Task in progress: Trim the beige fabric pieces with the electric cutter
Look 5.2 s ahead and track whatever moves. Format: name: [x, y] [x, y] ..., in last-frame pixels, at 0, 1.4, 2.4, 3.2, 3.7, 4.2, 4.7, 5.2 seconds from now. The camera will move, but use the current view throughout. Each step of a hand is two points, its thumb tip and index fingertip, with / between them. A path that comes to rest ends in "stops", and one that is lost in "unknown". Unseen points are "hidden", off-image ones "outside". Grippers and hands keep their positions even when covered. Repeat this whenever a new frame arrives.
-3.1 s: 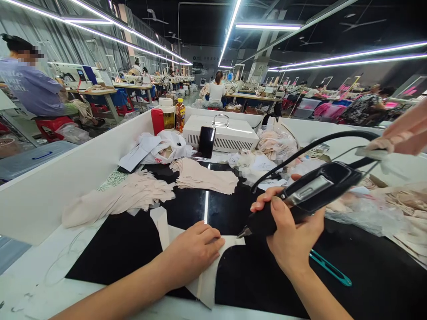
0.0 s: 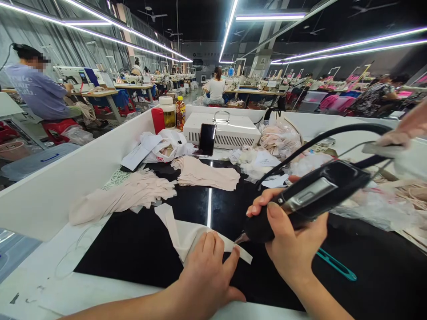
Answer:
black electric cutter: [309, 197] [264, 188] [264, 186] [269, 186] [263, 184] [261, 186] [285, 179] [315, 205]
left hand: [246, 306]/[235, 246] [239, 306]/[234, 249] [250, 307]/[237, 249] [248, 309]/[238, 250] [248, 306]/[238, 250] [246, 305]/[238, 250] [240, 280]/[233, 245] [191, 243]/[196, 238]
right hand: [264, 199]/[287, 185] [233, 190]/[249, 188] [230, 190]/[249, 187] [232, 192]/[255, 175] [229, 188]/[249, 176] [227, 190]/[249, 174] [242, 186]/[264, 175] [265, 211]/[286, 189]

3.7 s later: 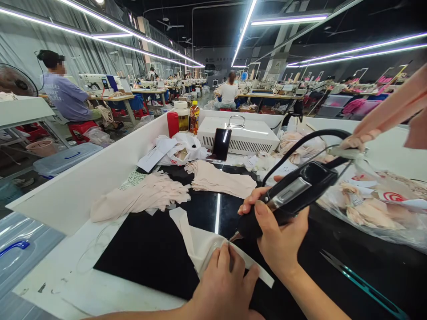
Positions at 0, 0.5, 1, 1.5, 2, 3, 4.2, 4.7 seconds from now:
black electric cutter: [291, 196] [289, 197] [319, 193] [364, 227] [363, 250] [350, 249] [315, 232] [312, 227]
beige fabric piece: [207, 246] [208, 247] [207, 246] [214, 251] [214, 252] [204, 254] [199, 252] [201, 252]
left hand: outside/[254, 264] outside/[254, 264] [257, 298]/[250, 258] [203, 250]/[208, 246] [205, 258]/[204, 248] [237, 296]/[238, 298] [224, 279]/[234, 274] [225, 284]/[236, 276]
right hand: [251, 197]/[274, 185] [248, 199]/[273, 183] [267, 196]/[292, 186] [298, 227]/[321, 204] [289, 247]/[311, 217] [282, 248]/[303, 219] [270, 228]/[291, 206] [262, 221]/[288, 203]

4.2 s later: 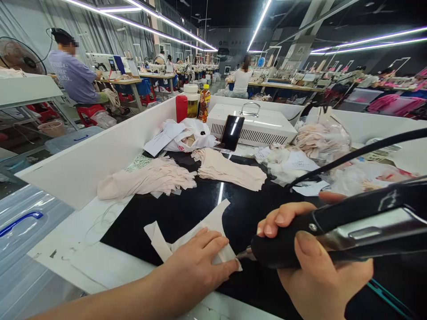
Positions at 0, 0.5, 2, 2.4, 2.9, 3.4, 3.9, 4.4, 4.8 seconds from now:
black electric cutter: [354, 229] [350, 224] [340, 233] [334, 224] [333, 218] [344, 236] [361, 243] [342, 241] [328, 229]
beige fabric piece: [204, 238] [205, 239] [211, 264] [212, 264] [214, 268] [215, 276] [218, 289] [217, 291] [218, 294]
left hand: [228, 266]/[238, 262] [228, 271]/[239, 264] [230, 274]/[231, 263] [227, 270]/[229, 260] [227, 272]/[233, 263] [239, 314]/[236, 276] [226, 265]/[225, 262] [225, 278]/[228, 267] [225, 283]/[229, 267]
right hand: [294, 221]/[320, 200] [284, 213]/[316, 196] [285, 225]/[321, 201] [270, 211]/[304, 196] [272, 213]/[306, 193] [278, 223]/[312, 205] [286, 232]/[318, 209] [282, 230]/[316, 209] [270, 219]/[303, 203]

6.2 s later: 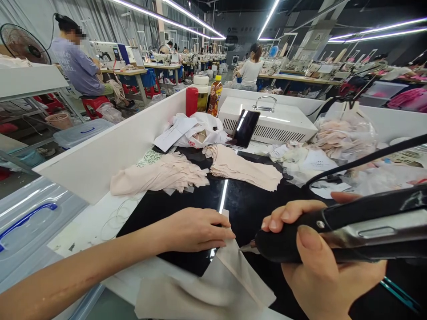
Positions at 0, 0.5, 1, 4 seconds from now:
black electric cutter: [357, 228] [352, 226] [342, 209] hidden
beige fabric piece: [223, 286] [223, 287] [223, 284] [229, 195]
left hand: [227, 245]/[231, 239] [225, 264]/[234, 249] [225, 267]/[235, 249] [220, 168]/[217, 167]
right hand: [289, 216]/[330, 198] [289, 208]/[336, 194] [279, 198]/[318, 187] [234, 188]/[236, 196]

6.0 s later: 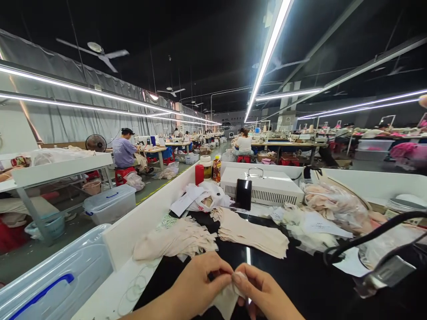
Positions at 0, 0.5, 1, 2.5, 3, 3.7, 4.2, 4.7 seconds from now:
black electric cutter: [394, 284] [394, 284] [394, 284] [394, 284] [394, 284] [380, 265] [314, 236] [310, 234]
beige fabric piece: [227, 298] [229, 302] [224, 294] outside outside outside outside outside
left hand: [231, 275]/[232, 278] [242, 274]/[234, 299] [234, 275]/[227, 280] [244, 279]/[234, 286] outside outside outside outside

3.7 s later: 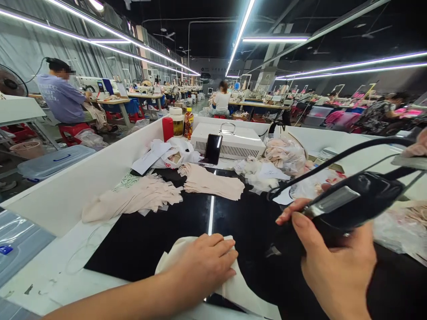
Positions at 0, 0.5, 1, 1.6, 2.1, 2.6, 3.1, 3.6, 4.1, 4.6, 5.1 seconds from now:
black electric cutter: [340, 206] [273, 181] [268, 178] [267, 178] [262, 178] [302, 196] hidden hidden hidden hidden hidden
beige fabric piece: [220, 276] [210, 269] [210, 268] [208, 268] [209, 270] [202, 249] [197, 240] stops
left hand: [236, 271]/[233, 258] [238, 272]/[235, 258] [238, 269]/[236, 256] [238, 266]/[236, 256] [237, 269]/[235, 256] [216, 240]/[221, 234] [240, 281]/[236, 288] [240, 266]/[238, 273] [244, 272]/[242, 281] [247, 274]/[244, 280] [248, 275]/[244, 279]
right hand: [289, 209]/[312, 205] [253, 195]/[275, 182] [251, 197]/[274, 188] [251, 197]/[270, 190] [247, 197]/[264, 188] [277, 205]/[296, 192] [292, 241]/[310, 219] [295, 244]/[312, 222] [296, 245]/[314, 222] [295, 242]/[316, 221] [297, 237]/[316, 217]

